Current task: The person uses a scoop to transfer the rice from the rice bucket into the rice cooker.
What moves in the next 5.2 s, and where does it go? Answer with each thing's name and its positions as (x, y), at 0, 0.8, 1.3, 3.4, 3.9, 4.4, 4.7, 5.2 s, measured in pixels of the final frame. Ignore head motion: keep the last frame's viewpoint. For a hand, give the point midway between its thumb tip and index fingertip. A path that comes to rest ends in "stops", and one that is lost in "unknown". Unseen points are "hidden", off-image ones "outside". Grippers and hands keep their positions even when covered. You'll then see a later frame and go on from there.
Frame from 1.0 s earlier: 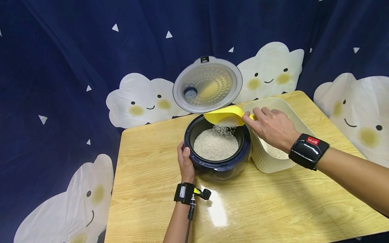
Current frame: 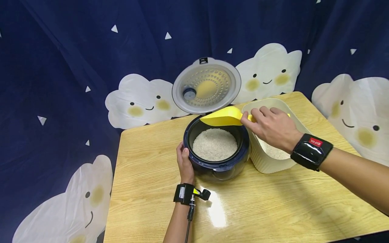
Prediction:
yellow plastic scoop: (229, 117) (236, 117) (258, 112) hidden hidden hidden (281, 145) (277, 141)
right hand: (252, 117) (258, 123) (279, 123) unknown

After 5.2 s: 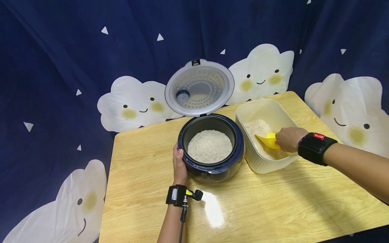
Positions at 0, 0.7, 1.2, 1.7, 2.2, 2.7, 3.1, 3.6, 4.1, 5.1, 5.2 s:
yellow plastic scoop: (271, 141) (267, 136) (267, 134) (267, 132) (266, 128) (264, 123) (270, 120) (275, 117) (276, 116) (240, 126) (236, 127)
right hand: (281, 145) (277, 143) (277, 144) (278, 145) (277, 139) (279, 135) (284, 133) (292, 132) (294, 133) (262, 137) (258, 137)

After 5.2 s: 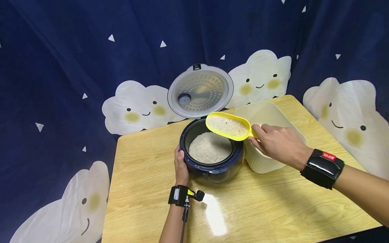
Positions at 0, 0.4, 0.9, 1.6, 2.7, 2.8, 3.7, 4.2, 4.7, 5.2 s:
yellow plastic scoop: (235, 128) (225, 135) (221, 137) (221, 129) (233, 119) (236, 116) (272, 125) (273, 146) (272, 153) (264, 149)
right hand: (257, 137) (246, 138) (243, 136) (243, 130) (254, 127) (257, 126) (288, 135) (284, 148) (278, 153) (270, 150)

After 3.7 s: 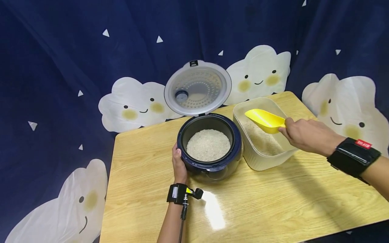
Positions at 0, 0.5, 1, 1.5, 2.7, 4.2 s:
yellow plastic scoop: (270, 122) (271, 143) (270, 151) (262, 146) (256, 138) (252, 131)
right hand: (286, 133) (282, 146) (277, 151) (268, 148) (262, 139) (259, 133)

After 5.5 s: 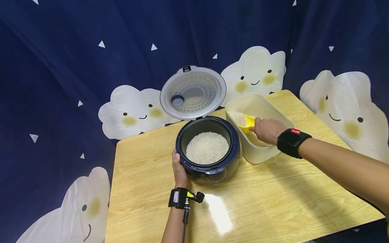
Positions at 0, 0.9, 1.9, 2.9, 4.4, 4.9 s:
yellow plastic scoop: (247, 123) (251, 122) (265, 120) (231, 133) (217, 131) (221, 129)
right hand: (258, 129) (263, 131) (281, 133) (250, 139) (233, 131) (239, 131)

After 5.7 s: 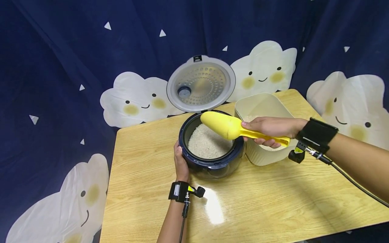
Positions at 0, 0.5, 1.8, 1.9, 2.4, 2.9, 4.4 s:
yellow plastic scoop: (228, 127) (228, 126) (246, 127) (249, 123) (270, 119) (272, 135) (256, 128)
right hand: (246, 134) (246, 134) (266, 134) (269, 131) (287, 127) (284, 139) (264, 134)

